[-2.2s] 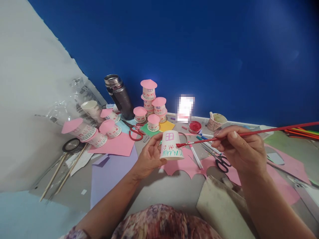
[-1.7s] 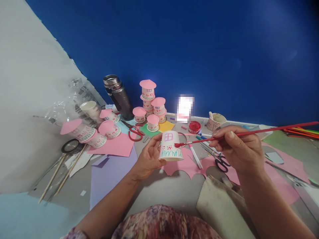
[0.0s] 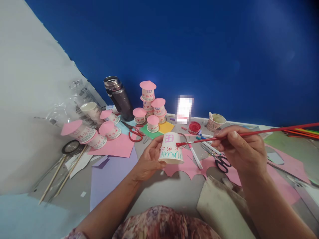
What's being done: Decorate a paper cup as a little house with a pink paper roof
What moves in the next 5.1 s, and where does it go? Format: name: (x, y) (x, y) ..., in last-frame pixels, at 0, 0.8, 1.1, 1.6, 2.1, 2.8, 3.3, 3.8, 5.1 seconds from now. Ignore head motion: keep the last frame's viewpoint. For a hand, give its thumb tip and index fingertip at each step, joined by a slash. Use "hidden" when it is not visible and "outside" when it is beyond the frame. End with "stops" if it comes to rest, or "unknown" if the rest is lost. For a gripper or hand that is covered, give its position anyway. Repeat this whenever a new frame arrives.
white paper cup with drawn window, grass and flowers: (171, 147) (171, 147) (168, 147) (174, 153) (168, 147) (168, 149) stops
long red paintbrush: (241, 135) (245, 134) (232, 147) (193, 160) (224, 140) (221, 144) (222, 144) (225, 141) (225, 145)
left hand: (169, 165)/(167, 136) (167, 164)/(167, 136) (166, 166)/(165, 135) (170, 170)/(170, 135) (165, 160)/(165, 136) (164, 163)/(166, 138) stops
right hand: (229, 132)/(218, 136) (236, 129)/(225, 132) (208, 146)/(203, 132) (177, 171)/(178, 142) (219, 137)/(205, 133) (207, 143)/(198, 147) (209, 144)/(200, 147) (212, 140)/(205, 141) (207, 147)/(203, 151)

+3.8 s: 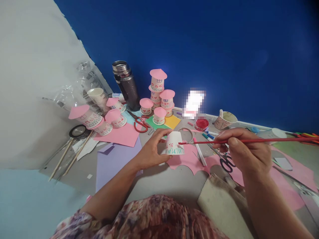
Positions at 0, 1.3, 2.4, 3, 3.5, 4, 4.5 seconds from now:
long red paintbrush: (241, 141) (243, 145) (244, 144) (245, 146) (243, 148) (245, 147) (253, 145)
right hand: (226, 138)/(217, 139) (221, 145)/(215, 149) (225, 144)/(219, 147) (229, 145)/(222, 147) (226, 147)/(219, 148) (228, 147)/(220, 149) (236, 145)/(230, 146)

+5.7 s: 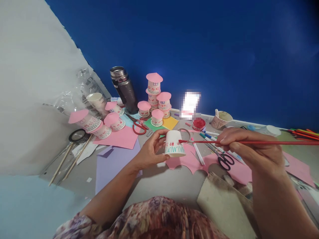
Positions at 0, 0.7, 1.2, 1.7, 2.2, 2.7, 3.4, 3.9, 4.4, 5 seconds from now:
long red paintbrush: (244, 142) (244, 143) (245, 141) (247, 142) (247, 142) (246, 143) (251, 143) (244, 147) (203, 144) (201, 150)
left hand: (172, 158)/(170, 133) (171, 158)/(169, 133) (171, 159)/(169, 134) (171, 159)/(169, 133) (172, 159)/(170, 133) (171, 159)/(170, 133) (171, 159)/(170, 132) (176, 161)/(172, 133) (179, 166)/(175, 136) (173, 163)/(175, 136)
right hand: (228, 142)/(222, 144) (229, 144)/(223, 144) (230, 143)/(224, 143) (231, 142)/(226, 144) (231, 143)/(225, 143) (231, 144)/(226, 146) (236, 143)/(231, 143) (215, 139)/(207, 132) (183, 165)/(186, 131) (182, 162)/(182, 131)

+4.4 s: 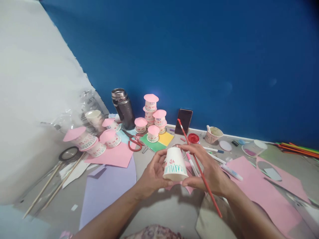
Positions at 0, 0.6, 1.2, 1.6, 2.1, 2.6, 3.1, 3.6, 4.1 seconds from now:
white paper cup with drawn window, grass and flowers: (175, 163) (173, 165) (167, 154) (165, 157) (168, 160) (168, 160) (169, 161) stops
long red paintbrush: (196, 161) (196, 167) (221, 152) (218, 155) (217, 155) (219, 153) (219, 153) (220, 153) (222, 153)
left hand: (175, 185)/(171, 152) (169, 182)/(171, 152) (165, 168)/(160, 145) (163, 170)/(162, 147) (164, 173)/(166, 150) (164, 173)/(165, 149) (165, 175)/(166, 150) stops
right hand: (179, 184)/(180, 148) (178, 181)/(177, 148) (222, 149)/(210, 151) (207, 153)/(204, 156) (203, 153)/(201, 157) (206, 151)/(204, 156) (205, 151)/(202, 156) (206, 151)/(203, 156) (208, 152)/(205, 157)

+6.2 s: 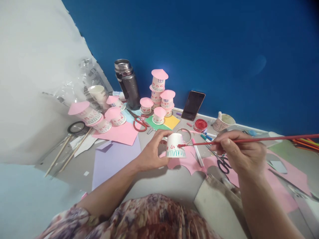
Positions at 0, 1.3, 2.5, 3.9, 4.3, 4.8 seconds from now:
long red paintbrush: (239, 141) (249, 139) (249, 139) (253, 141) stops
right hand: (220, 137)/(216, 144) (234, 134)/(228, 139) (231, 134)/(225, 140) (234, 138)/(227, 143) stops

